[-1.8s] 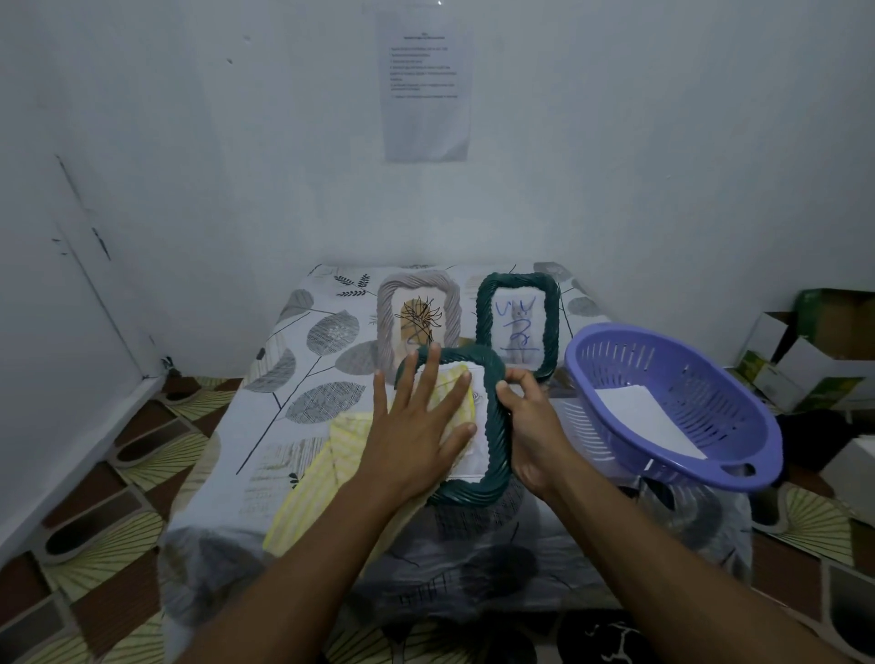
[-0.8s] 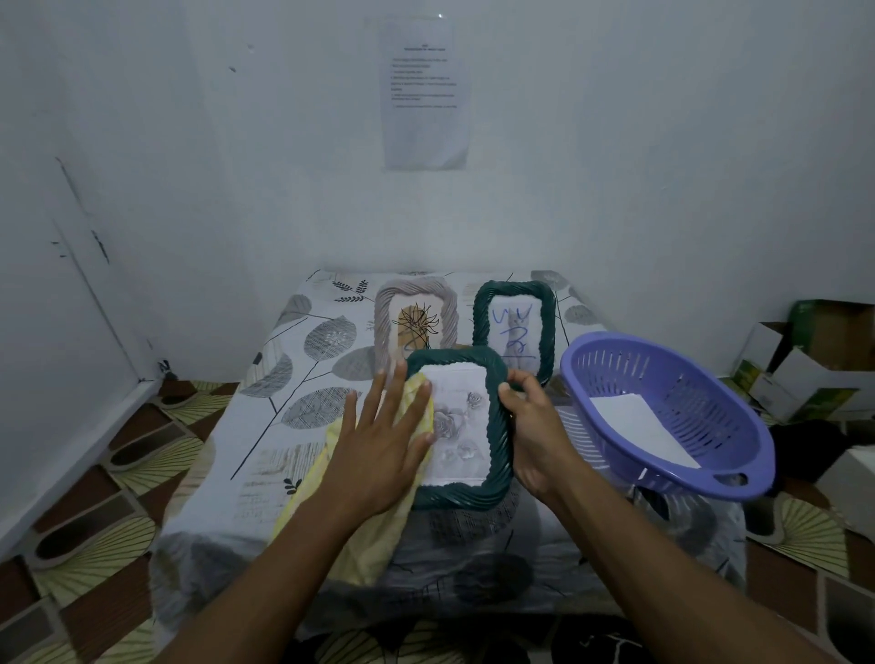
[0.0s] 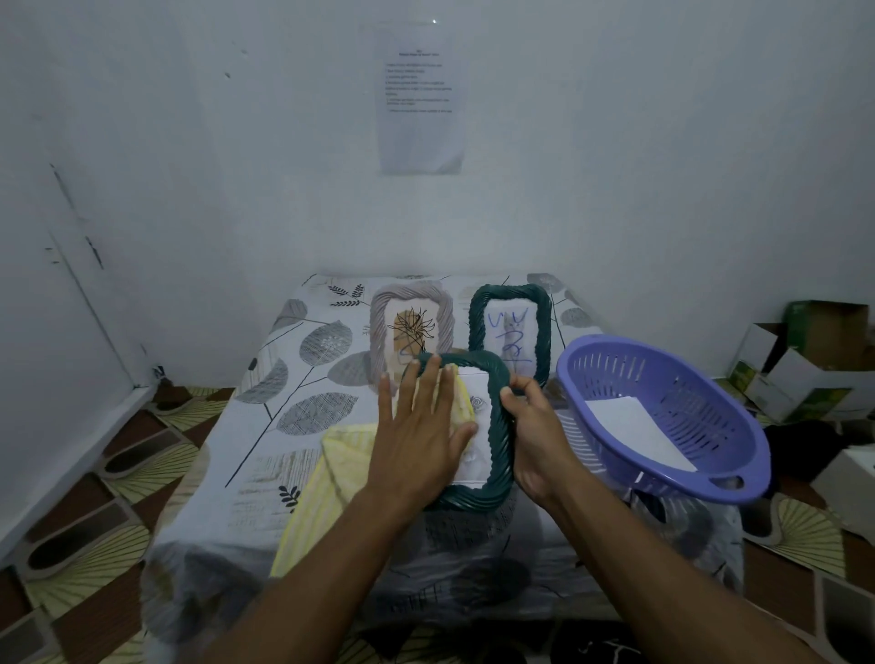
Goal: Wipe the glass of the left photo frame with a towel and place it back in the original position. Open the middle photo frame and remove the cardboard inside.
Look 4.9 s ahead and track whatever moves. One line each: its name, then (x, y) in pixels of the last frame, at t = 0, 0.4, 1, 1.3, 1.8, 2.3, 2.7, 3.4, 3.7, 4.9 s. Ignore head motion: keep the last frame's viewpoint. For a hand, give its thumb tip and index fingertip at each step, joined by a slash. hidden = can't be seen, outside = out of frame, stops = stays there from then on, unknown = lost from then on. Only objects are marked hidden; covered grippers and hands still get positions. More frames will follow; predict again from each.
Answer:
green photo frame with rose picture: (461, 431) (474, 423) (470, 430) (420, 435) (355, 407) (307, 345) stops
yellow striped towel: (353, 472) (377, 485) (321, 488) (251, 494) (252, 487) stops
left hand: (470, 420)/(447, 368) (458, 450)/(458, 396) (362, 464)/(361, 431) (296, 466)/(295, 432) (292, 366)/(321, 382) (255, 321)/(280, 323) (264, 322)/(286, 324) (334, 369)/(324, 350) (400, 442)/(389, 405) (384, 309)/(382, 299)
right hand: (499, 389)/(491, 387) (518, 385)/(510, 383) (515, 392)/(507, 389) (463, 391)/(458, 385) (399, 364)/(390, 356) (348, 322)/(338, 315) (334, 324)/(330, 310) (417, 418)/(405, 400) (463, 436)/(464, 415) (467, 433)/(463, 415)

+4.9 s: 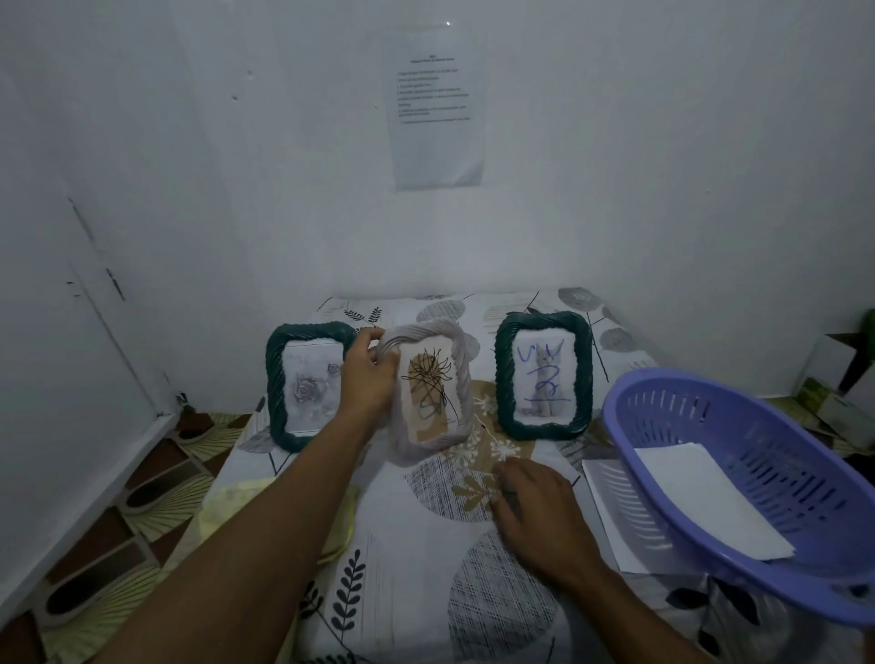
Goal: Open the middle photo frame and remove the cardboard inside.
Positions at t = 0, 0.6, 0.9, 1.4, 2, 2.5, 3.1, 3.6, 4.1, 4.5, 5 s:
grey photo frame: (428, 387) (438, 446) (449, 471) (463, 517) (478, 530) (487, 496) (474, 462) (475, 468) (525, 518) (529, 528) (531, 529)
brown cardboard backing: hidden (441, 512) (445, 475) (465, 516) (480, 528) (487, 496) (475, 459) (476, 465) (524, 513) (529, 522) (530, 520)
left hand: (395, 348)/(393, 337) (418, 398)/(409, 416) (415, 444)/(396, 404) (412, 446)/(406, 443) (418, 451)/(435, 448) (420, 473)/(436, 474) (440, 507)/(415, 425) (426, 510)/(412, 437) (474, 511)/(458, 536) (499, 509)/(485, 486) (507, 515)/(521, 510)
right hand: (495, 495)/(490, 471) (416, 463)/(434, 429) (475, 425)/(473, 411) (518, 456)/(504, 432) (521, 446)/(512, 470) (537, 418)/(531, 448) (513, 520)/(533, 432) (534, 514)/(536, 444) (580, 503)/(576, 498) (582, 510)/(580, 486) (558, 518)/(548, 518)

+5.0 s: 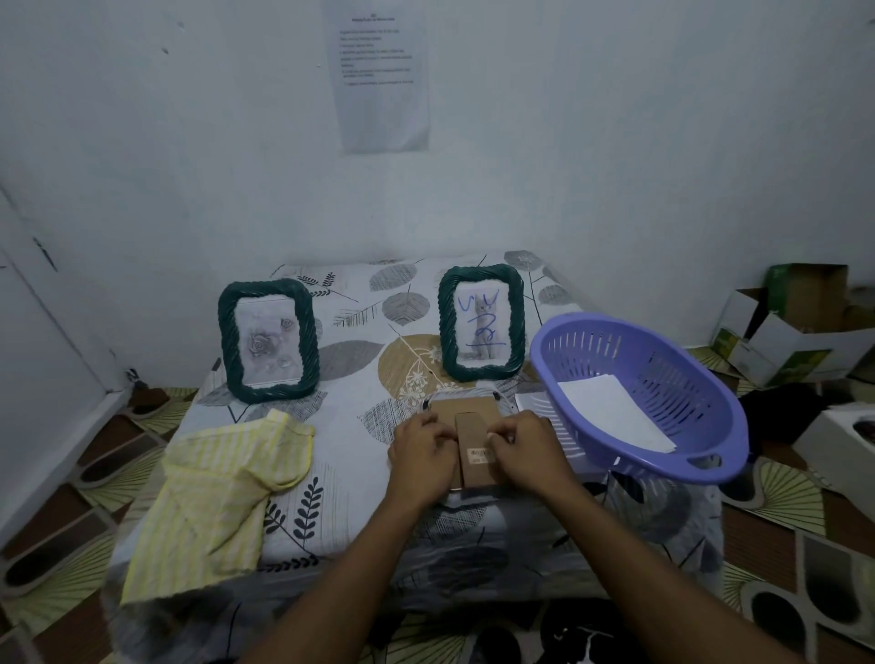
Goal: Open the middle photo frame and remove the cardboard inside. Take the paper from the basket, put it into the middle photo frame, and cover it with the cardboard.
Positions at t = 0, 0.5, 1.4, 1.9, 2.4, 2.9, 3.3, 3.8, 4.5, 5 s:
brown cardboard backing: (469, 442) (469, 439) (355, 443) (348, 441) (335, 452) stops
paper with brown and black drawing: hidden hidden (451, 446) (451, 446) (451, 446) (452, 446) (450, 444) (450, 445) (483, 410) (557, 420)
left hand: (447, 437)/(460, 433) (440, 427)/(451, 416) (315, 439)/(327, 423) (366, 456)/(360, 438) (417, 439)/(404, 429) (437, 440)/(416, 423) (425, 438)/(414, 435) (422, 434)/(421, 437) (449, 400)/(446, 401) (521, 417)/(518, 409)
right hand: (490, 436)/(483, 438) (493, 430)/(484, 435) (480, 432)/(474, 417) (508, 434)/(491, 417) (504, 432)/(491, 412) (497, 435)/(488, 418) (493, 438)/(488, 419) (489, 437)/(483, 423) (536, 389)/(537, 360) (564, 394)/(566, 367)

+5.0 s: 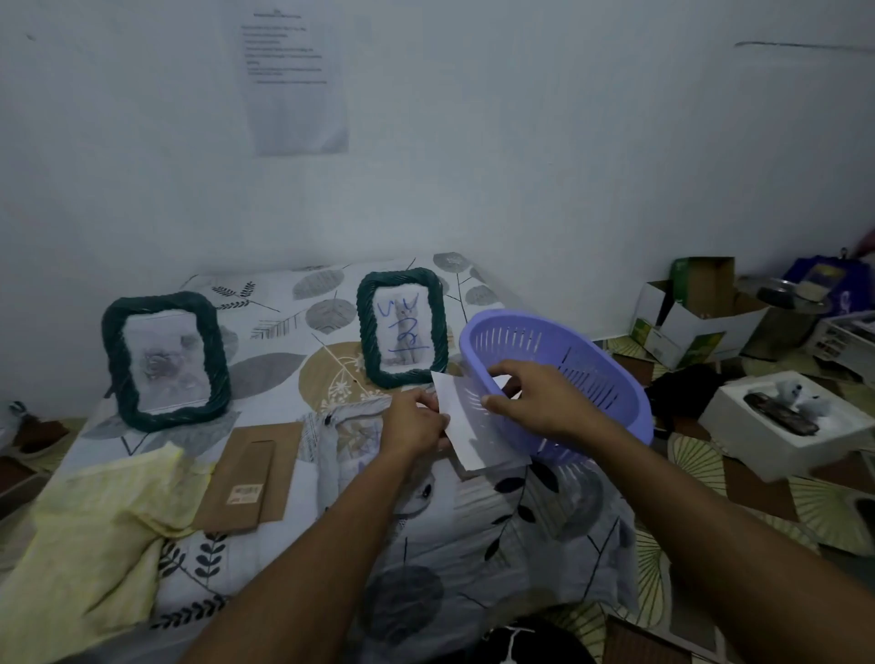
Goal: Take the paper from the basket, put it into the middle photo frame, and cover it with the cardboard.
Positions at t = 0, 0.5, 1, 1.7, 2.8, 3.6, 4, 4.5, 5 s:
paper with brown and black drawing: (473, 422) (489, 437) (479, 437) stops
paper with blue scribble: (509, 385) (509, 385) (536, 409) (526, 409) (389, 383) (370, 451) (369, 457) stops
left hand: (443, 420)/(439, 413) (456, 423)/(451, 415) (480, 379)/(459, 356) (479, 378)/(456, 351) (374, 361)/(383, 353) (353, 448)/(342, 415) (348, 452)/(344, 431) (335, 447)/(330, 426) (333, 436)/(324, 418)
right hand: (479, 395)/(481, 368) (468, 409)/(476, 379) (513, 376)/(514, 368) (500, 383)/(519, 389) (414, 341)/(407, 345) (398, 436)/(397, 418) (401, 439)/(398, 434) (397, 431)/(396, 430) (398, 425)/(402, 405)

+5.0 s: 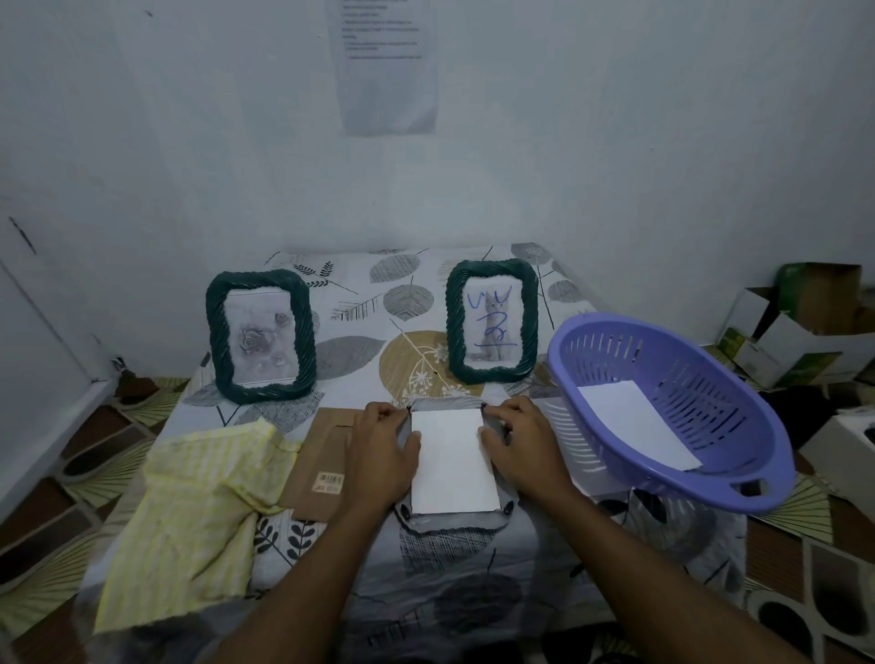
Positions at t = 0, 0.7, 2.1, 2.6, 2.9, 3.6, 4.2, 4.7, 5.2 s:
brown cardboard backing: (328, 463) (328, 463) (445, 435) (454, 455) (454, 460) (454, 467) stops
paper with blue scribble: (454, 460) (453, 460) (457, 499) hidden hidden hidden hidden hidden hidden
left hand: (416, 429)/(406, 409) (415, 423)/(407, 410) (415, 415)/(411, 389) (425, 438)/(415, 402) (425, 440)/(419, 404) (424, 441)/(420, 427) (424, 445)/(419, 426) (424, 444)/(411, 417) (424, 445)/(414, 417)
right hand: (484, 425)/(487, 404) (485, 420)/(486, 406) (481, 409)/(478, 394) (487, 426)/(486, 409) (484, 434)/(481, 422) (482, 443)/(480, 430) (477, 436)/(478, 412) stops

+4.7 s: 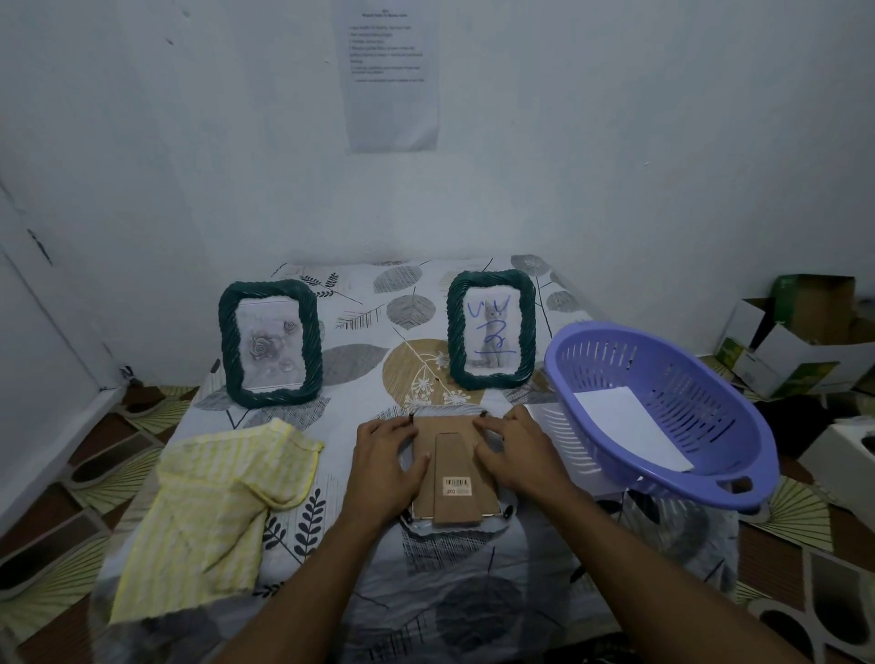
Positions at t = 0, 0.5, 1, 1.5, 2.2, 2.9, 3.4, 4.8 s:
grey photo frame: (455, 468) (455, 468) (455, 468) (455, 468) (447, 471) (445, 468) (448, 470) (452, 414)
left hand: (426, 446)/(413, 420) (426, 447)/(416, 421) (426, 445)/(418, 421) (409, 471)/(405, 462) (422, 513)/(408, 507) (424, 509)/(411, 483) (423, 510)/(411, 485) (448, 404)/(447, 403)
right hand: (476, 440)/(473, 415) (474, 437)/(474, 418) (479, 441)/(479, 413) (501, 473)/(500, 468) (487, 520)/(494, 491) (489, 525)/(491, 494) (501, 528)/(486, 496) (496, 384)/(477, 388)

